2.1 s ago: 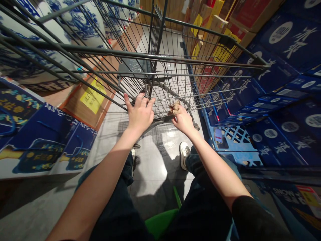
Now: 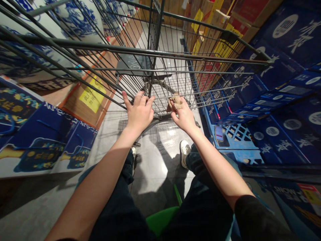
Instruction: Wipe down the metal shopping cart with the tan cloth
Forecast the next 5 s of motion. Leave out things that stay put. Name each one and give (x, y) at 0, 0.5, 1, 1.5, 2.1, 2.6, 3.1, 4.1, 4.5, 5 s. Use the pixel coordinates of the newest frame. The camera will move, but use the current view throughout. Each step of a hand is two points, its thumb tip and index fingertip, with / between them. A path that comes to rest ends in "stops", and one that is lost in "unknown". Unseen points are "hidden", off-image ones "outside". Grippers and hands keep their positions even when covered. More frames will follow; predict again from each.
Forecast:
tan cloth: (176, 102) (175, 105) (176, 104) (176, 107) (176, 103) (195, 95) (186, 107) (182, 106) stops
right hand: (172, 113)/(168, 102) (172, 115)/(169, 104) (176, 112)/(170, 104) (179, 114)/(170, 110) (179, 112)/(169, 103) (190, 107)/(185, 92) (185, 116)/(178, 107) (181, 114)/(173, 107) (181, 112)/(173, 103) (180, 111)/(172, 103)

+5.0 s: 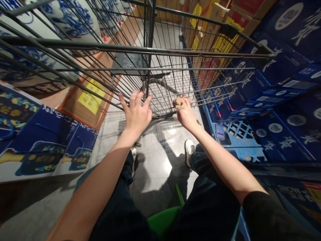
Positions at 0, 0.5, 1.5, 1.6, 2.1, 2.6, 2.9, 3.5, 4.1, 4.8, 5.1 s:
tan cloth: (181, 102) (178, 104) (171, 106) (171, 107) (170, 104) (171, 103) (171, 105) (171, 108) (170, 105) (171, 108) (169, 101)
metal shopping cart: (156, 62) (155, 62) (149, 63) stops
left hand: (150, 111)/(153, 98) (149, 106)/(147, 94) (161, 109)/(165, 94) (159, 108)/(164, 95) (159, 108)/(164, 95) (158, 109)/(163, 95) (155, 109)/(163, 95) (149, 107)/(157, 96) (151, 108)/(154, 95) stops
right hand: (179, 110)/(171, 102) (177, 112)/(169, 106) (171, 114)/(162, 107) (171, 115)/(163, 109) (169, 114)/(162, 106) (165, 116)/(162, 105) (166, 117)/(163, 106) (168, 118)/(163, 107) (167, 113)/(161, 104) (164, 117)/(163, 111) (164, 111)/(159, 99)

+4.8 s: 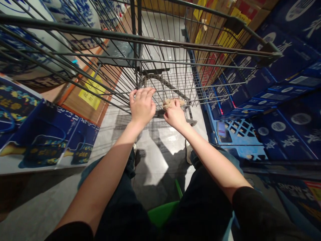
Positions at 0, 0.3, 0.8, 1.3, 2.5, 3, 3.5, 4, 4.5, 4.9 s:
tan cloth: (172, 104) (170, 97) (171, 98) (172, 102) (184, 102) stops
right hand: (165, 113)/(164, 107) (165, 107)/(160, 94) (164, 109)/(160, 96) (166, 113)/(161, 102) (178, 114)/(174, 99) (178, 112)/(174, 103) (177, 110)/(174, 104) (175, 109)/(174, 103) (177, 107)/(174, 99) (177, 107)/(175, 102)

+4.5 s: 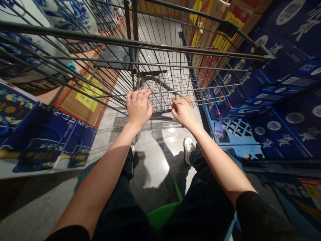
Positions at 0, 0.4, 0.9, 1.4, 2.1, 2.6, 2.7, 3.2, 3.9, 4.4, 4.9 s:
tan cloth: (181, 100) (182, 101) (182, 100) (181, 98) (180, 102) (181, 103) (181, 98) (181, 98) (207, 93) (193, 95) (192, 102)
right hand: (174, 108)/(171, 101) (174, 108)/(172, 104) (173, 108)/(172, 103) (173, 106)/(171, 99) (172, 112)/(171, 106) (172, 113)/(170, 103) (171, 109)/(170, 97) (172, 108)/(170, 96) (206, 95)/(204, 85) (184, 112)/(182, 94) (181, 115)/(181, 106)

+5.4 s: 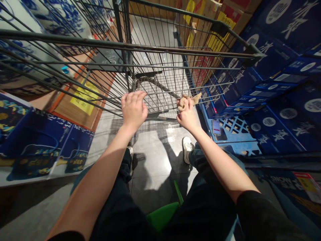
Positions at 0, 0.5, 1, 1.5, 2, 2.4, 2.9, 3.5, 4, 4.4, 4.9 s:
left hand: (144, 107)/(147, 94) (144, 107)/(147, 94) (144, 105)/(147, 94) (144, 106)/(147, 93) (144, 107)/(147, 94) (156, 112)/(164, 102) (164, 110)/(171, 95) (168, 104)/(172, 92) (163, 103)/(172, 92) stops
right hand: (177, 115)/(177, 107) (180, 112)/(178, 106) (179, 110)/(177, 100) (179, 111)/(178, 102) (179, 111)/(178, 106) (177, 115)/(175, 110) (177, 117)/(175, 110) (176, 114)/(173, 101) stops

